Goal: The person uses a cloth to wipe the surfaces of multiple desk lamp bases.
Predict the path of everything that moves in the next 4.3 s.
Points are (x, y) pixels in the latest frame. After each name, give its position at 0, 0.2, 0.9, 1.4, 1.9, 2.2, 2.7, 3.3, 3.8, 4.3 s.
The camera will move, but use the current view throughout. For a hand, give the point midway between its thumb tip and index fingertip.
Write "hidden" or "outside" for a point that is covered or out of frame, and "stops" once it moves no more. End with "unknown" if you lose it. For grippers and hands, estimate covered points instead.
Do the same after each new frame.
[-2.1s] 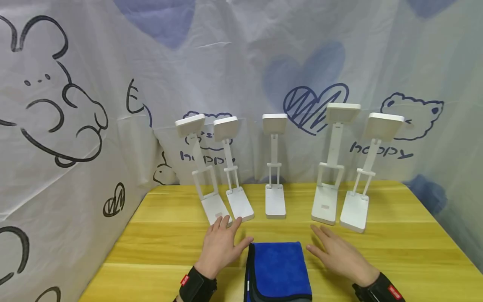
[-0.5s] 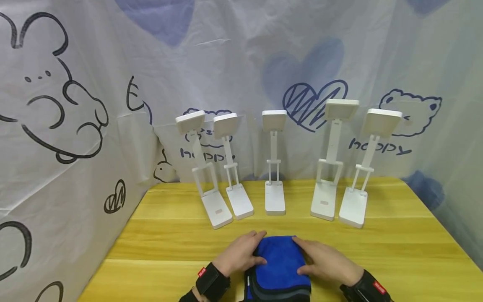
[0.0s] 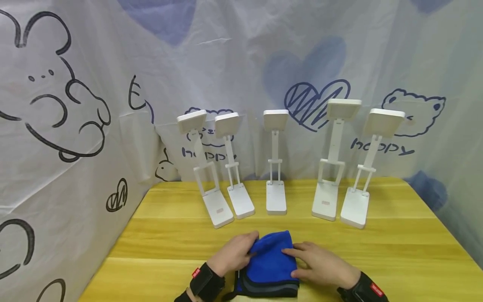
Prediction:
blue cloth with dark edging: (270, 263) (264, 262) (267, 259) (254, 248) (245, 246) (238, 244) (222, 236) (197, 225) (191, 225) (190, 226)
left hand: (255, 244) (251, 239) (267, 256) (246, 245) (238, 242) (227, 239) (214, 230) (189, 223) (185, 223) (184, 226)
right hand: (281, 257) (277, 257) (272, 248) (258, 235) (252, 233) (248, 233) (239, 228) (220, 225) (214, 222) (210, 222)

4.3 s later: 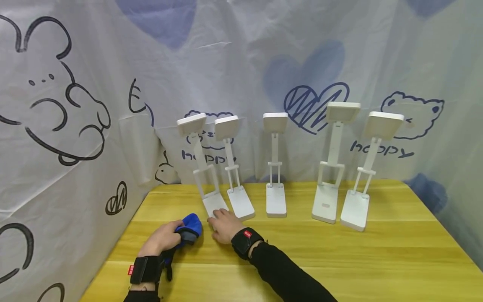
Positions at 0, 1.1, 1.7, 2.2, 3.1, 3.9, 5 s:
white folding desk lamp: (203, 169) (205, 173) (207, 179) (207, 179) (208, 185) (220, 194) (245, 194)
right hand: (210, 224) (212, 229) (211, 216) (213, 185) (215, 181) (225, 189) (250, 191)

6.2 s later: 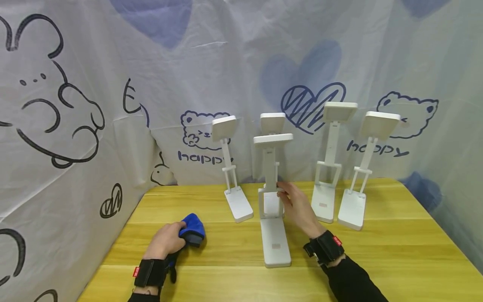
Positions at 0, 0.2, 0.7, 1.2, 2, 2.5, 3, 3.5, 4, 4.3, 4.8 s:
blue cloth with dark edging: (192, 230) (195, 228) (207, 228) (232, 228) (268, 232) (277, 232) (278, 231) (278, 233) (280, 242) (273, 240) (276, 229)
left hand: (186, 228) (193, 228) (204, 227) (226, 221) (261, 224) (270, 227) (272, 223) (271, 224) (271, 234) (266, 232) (267, 222)
right hand: (274, 187) (278, 187) (283, 190) (283, 199) stops

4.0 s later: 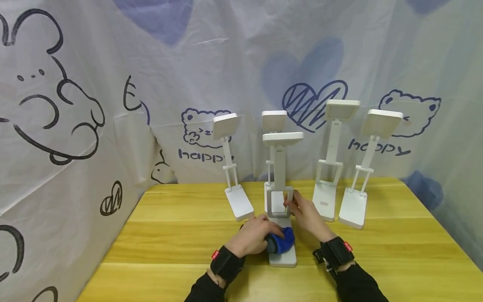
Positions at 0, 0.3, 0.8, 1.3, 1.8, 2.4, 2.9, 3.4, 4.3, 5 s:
blue cloth with dark edging: (281, 241) (274, 239) (277, 228) (281, 230) (284, 239) (278, 248) (272, 232) (281, 231) (284, 253) (273, 234)
left hand: (272, 232) (267, 230) (268, 221) (275, 224) (276, 230) (268, 238) (265, 225) (274, 226) (274, 242) (265, 227)

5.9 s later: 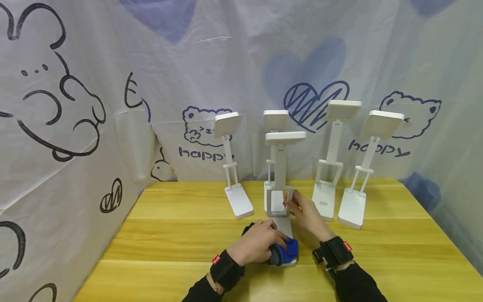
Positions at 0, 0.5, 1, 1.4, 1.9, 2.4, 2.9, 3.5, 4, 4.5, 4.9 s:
blue cloth with dark edging: (284, 253) (275, 255) (268, 240) (272, 230) (279, 228) (287, 234) (285, 252) (275, 243) (276, 229) (287, 231) (285, 240)
left hand: (276, 242) (268, 244) (261, 233) (264, 224) (272, 221) (280, 228) (279, 243) (268, 235) (269, 223) (279, 225) (279, 232)

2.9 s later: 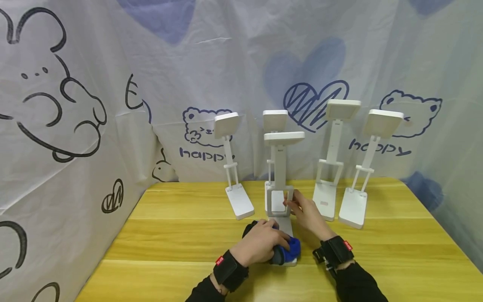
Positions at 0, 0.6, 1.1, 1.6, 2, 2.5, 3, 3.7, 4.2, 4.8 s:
blue cloth with dark edging: (285, 252) (275, 243) (276, 229) (287, 230) (286, 240) (281, 252) (271, 254) (247, 251) (235, 247) (226, 243)
left hand: (279, 243) (268, 235) (269, 223) (279, 225) (280, 232) (272, 242) (263, 244) (240, 242) (228, 236) (220, 233)
right hand: (284, 198) (283, 198) (283, 198) (283, 198) (284, 198) (284, 198) (283, 198) (283, 197) (283, 210) (276, 223)

